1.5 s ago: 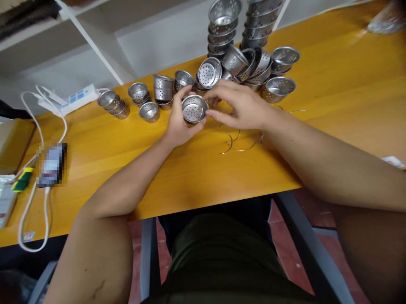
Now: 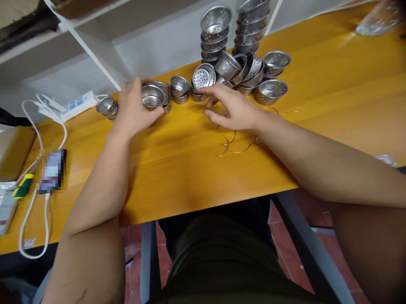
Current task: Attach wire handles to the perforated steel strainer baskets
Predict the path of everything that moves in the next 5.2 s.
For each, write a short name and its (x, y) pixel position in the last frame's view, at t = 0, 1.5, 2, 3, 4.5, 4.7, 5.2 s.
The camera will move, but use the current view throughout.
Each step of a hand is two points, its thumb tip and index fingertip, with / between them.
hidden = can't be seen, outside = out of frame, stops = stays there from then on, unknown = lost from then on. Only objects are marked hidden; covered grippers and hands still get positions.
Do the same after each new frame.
perforated steel strainer basket: (152, 97) (141, 112) stops
perforated steel strainer basket: hidden (105, 82) (185, 123) (181, 113) (179, 112) stops
perforated steel strainer basket: (106, 106) (74, 52) (197, 116) (204, 110) (194, 111) stops
perforated steel strainer basket: (112, 112) (91, 68) (191, 120) hidden (224, 102) (220, 109) (206, 108)
left hand: (161, 110)/(150, 82) (102, 96)/(69, 46) (196, 137)/(190, 112) (193, 129)/(180, 98) (194, 123)/(175, 95) (195, 120)/(179, 94) (191, 120)/(175, 95)
right hand: (204, 117)/(192, 93) (203, 115)/(194, 97) (191, 133)/(186, 110) (196, 128)/(191, 99) (218, 119)/(214, 92) (218, 120)/(211, 99) (215, 105)/(220, 97)

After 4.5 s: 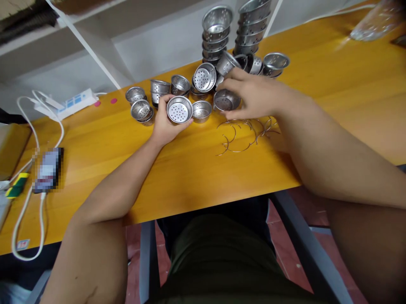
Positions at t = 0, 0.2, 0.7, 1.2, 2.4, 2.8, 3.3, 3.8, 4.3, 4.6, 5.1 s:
perforated steel strainer basket: (180, 111) (180, 109) (180, 107) (180, 107) (183, 116) (186, 112) (187, 117) (190, 118) (192, 119) (195, 118) (191, 122)
perforated steel strainer basket: (226, 101) (222, 108) (211, 101) stops
curved wire handle: hidden hidden (226, 123) (224, 124) (209, 103) (202, 101) (204, 102) (209, 114) (209, 115) (203, 115) (196, 123)
left hand: (194, 122)/(175, 94) (195, 120)/(179, 94) (192, 119)/(176, 95) (189, 123)/(175, 95) (196, 131)/(182, 101) (197, 128)/(184, 97) (200, 132)/(186, 101) (199, 137)/(190, 103) (200, 141)/(194, 108) (208, 141)/(195, 101) (205, 139)/(194, 106)
right hand: (218, 118)/(214, 92) (218, 120)/(211, 99) (215, 104)/(220, 97) (228, 125)/(227, 125) (197, 103)/(207, 98) (198, 102)/(196, 102) (198, 105)/(195, 102) (197, 113)/(191, 108) (196, 111)/(191, 110) (200, 114)/(192, 112) (201, 133)/(198, 133)

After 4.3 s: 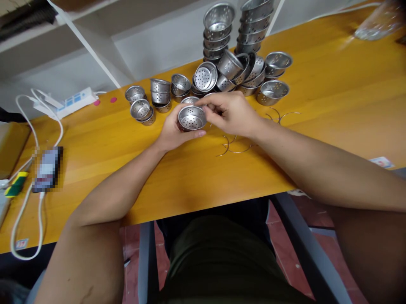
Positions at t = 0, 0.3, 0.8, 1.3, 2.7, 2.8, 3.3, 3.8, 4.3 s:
perforated steel strainer basket: (192, 119) (194, 118) (191, 122) (191, 122) (191, 120) (191, 120) (182, 114) (172, 106) (173, 110)
curved wire handle: (209, 115) (203, 115) (196, 123) (193, 123) (193, 121) (193, 121) (183, 110) hidden hidden
left hand: (200, 141)/(194, 108) (208, 141)/(195, 100) (205, 139)/(194, 105) (204, 137)/(193, 110) (206, 134)/(196, 106) (206, 132)/(195, 107) (198, 127)/(180, 100) (187, 114)/(167, 91) (184, 120)/(171, 98)
right hand: (196, 111)/(190, 110) (200, 113)/(192, 111) (201, 133)/(198, 133) (199, 135)/(201, 133) (198, 131)/(201, 130) (198, 132)/(201, 131) (199, 128)/(187, 115) (212, 96)/(203, 86) (212, 115)/(216, 111)

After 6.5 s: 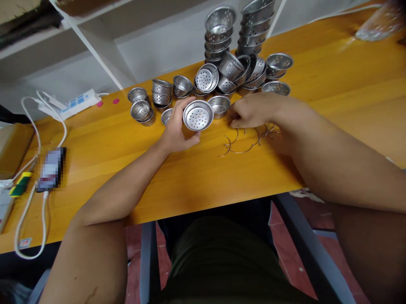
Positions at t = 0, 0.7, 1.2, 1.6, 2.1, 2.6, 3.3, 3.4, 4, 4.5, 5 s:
perforated steel strainer basket: (198, 116) (196, 118) (198, 115) (200, 116) (201, 117) (201, 117) (195, 122) (195, 122) (194, 120) (194, 120) (187, 112)
curved wire handle: (232, 123) (217, 98) (215, 102) (216, 115) (215, 115) (213, 117) (200, 126) (198, 125) (197, 123) (197, 123) hidden
left hand: (206, 133)/(197, 96) (208, 131)/(196, 100) (207, 128)/(197, 96) (210, 130)/(201, 101) (204, 138)/(198, 103) (204, 139)/(198, 103) (210, 137)/(200, 106) (208, 139)/(201, 107) (210, 134)/(201, 104) (207, 136)/(198, 104) (198, 129)/(184, 95)
right hand: (230, 126)/(232, 127) (206, 100)/(208, 91) (202, 104)/(201, 102) (199, 108)/(191, 99) (202, 108)/(194, 105) (200, 109)/(195, 105) (204, 130)/(200, 131) (206, 134)/(204, 133) (202, 132)/(203, 129) (200, 133)/(198, 125) (203, 124)/(190, 104)

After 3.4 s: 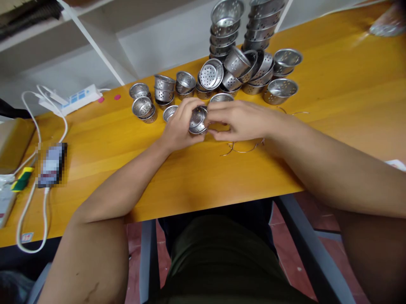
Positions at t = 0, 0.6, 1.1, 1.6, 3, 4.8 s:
perforated steel strainer basket: (198, 120) (197, 117) (197, 117) (188, 110) (175, 108) hidden
perforated steel strainer basket: (221, 99) (221, 99) (221, 99) (221, 99) (221, 99) (197, 111)
left hand: (210, 137)/(203, 104) (213, 133)/(204, 102) (209, 134)/(200, 101) (200, 127)/(187, 92) (182, 119)/(174, 95) (206, 128)/(192, 92)
right hand: (208, 133)/(206, 131) (204, 131)/(205, 128) (203, 131)/(201, 123) (205, 121)/(193, 101) (228, 98)/(219, 101) (233, 114)/(239, 115)

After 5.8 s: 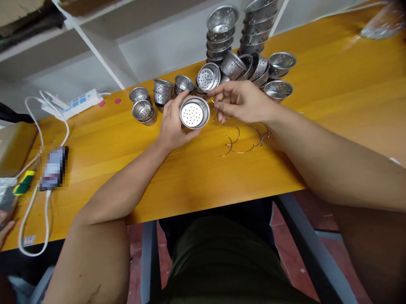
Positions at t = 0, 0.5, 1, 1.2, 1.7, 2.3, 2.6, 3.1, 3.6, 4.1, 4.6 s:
perforated steel strainer basket: (195, 113) (194, 112) (194, 115) (192, 119) (198, 116) (200, 116) (200, 116) (200, 117) (200, 121) (196, 123) (199, 125)
curved wire handle: (216, 109) (213, 99) (213, 98) (212, 112) (216, 105) (219, 110) (219, 111) (219, 111) (208, 118) (202, 126) (204, 127)
left hand: (207, 129)/(190, 92) (213, 128)/(197, 94) (201, 135)/(188, 96) (204, 144)/(191, 101) (202, 140)/(196, 99) (206, 140)/(196, 104) (206, 138)/(195, 104) (205, 139)/(195, 103) (215, 149)/(200, 103) (207, 145)/(198, 106) (208, 147)/(203, 109)
right hand: (205, 111)/(207, 103) (206, 97)/(207, 101) (213, 98)/(211, 98) (204, 113)/(208, 111) (207, 104)/(207, 103) (203, 109)/(203, 107) (202, 109)/(204, 106) (200, 108)/(204, 105) (198, 120)/(197, 117) (209, 138)/(212, 135) (213, 136)/(211, 135)

